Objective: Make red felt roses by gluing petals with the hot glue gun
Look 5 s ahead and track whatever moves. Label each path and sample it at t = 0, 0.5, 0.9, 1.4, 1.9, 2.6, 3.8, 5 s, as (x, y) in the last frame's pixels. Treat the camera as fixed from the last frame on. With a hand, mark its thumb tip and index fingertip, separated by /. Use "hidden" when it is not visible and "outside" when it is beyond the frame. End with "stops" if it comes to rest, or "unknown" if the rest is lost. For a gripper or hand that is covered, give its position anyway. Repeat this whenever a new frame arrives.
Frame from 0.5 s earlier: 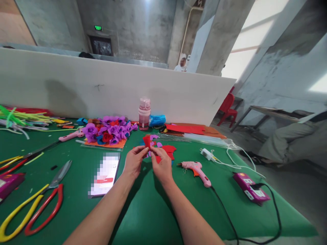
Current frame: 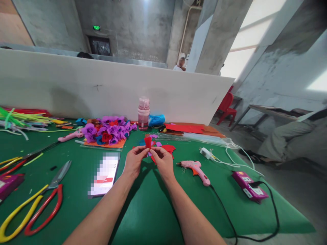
red felt rose bud: (148, 142) (150, 143) (150, 143) (150, 143) (150, 143) (148, 142) (141, 156) (141, 156)
pink hot glue gun: (195, 167) (195, 167) (195, 167) (195, 167) (195, 167) (195, 169) (167, 172) (164, 170)
left hand: (150, 149)/(148, 147) (151, 150)/(149, 148) (151, 150)/(149, 149) (151, 150)/(150, 149) (151, 150)/(149, 148) (151, 150)/(148, 148) (144, 165)/(142, 162) (145, 165)/(143, 163)
right hand: (152, 151)/(150, 149) (153, 149)/(152, 150) (154, 149)/(152, 150) (152, 151)/(153, 150) (153, 150)/(153, 149) (204, 173)/(204, 177) (169, 183)/(165, 179) (166, 181)/(164, 171)

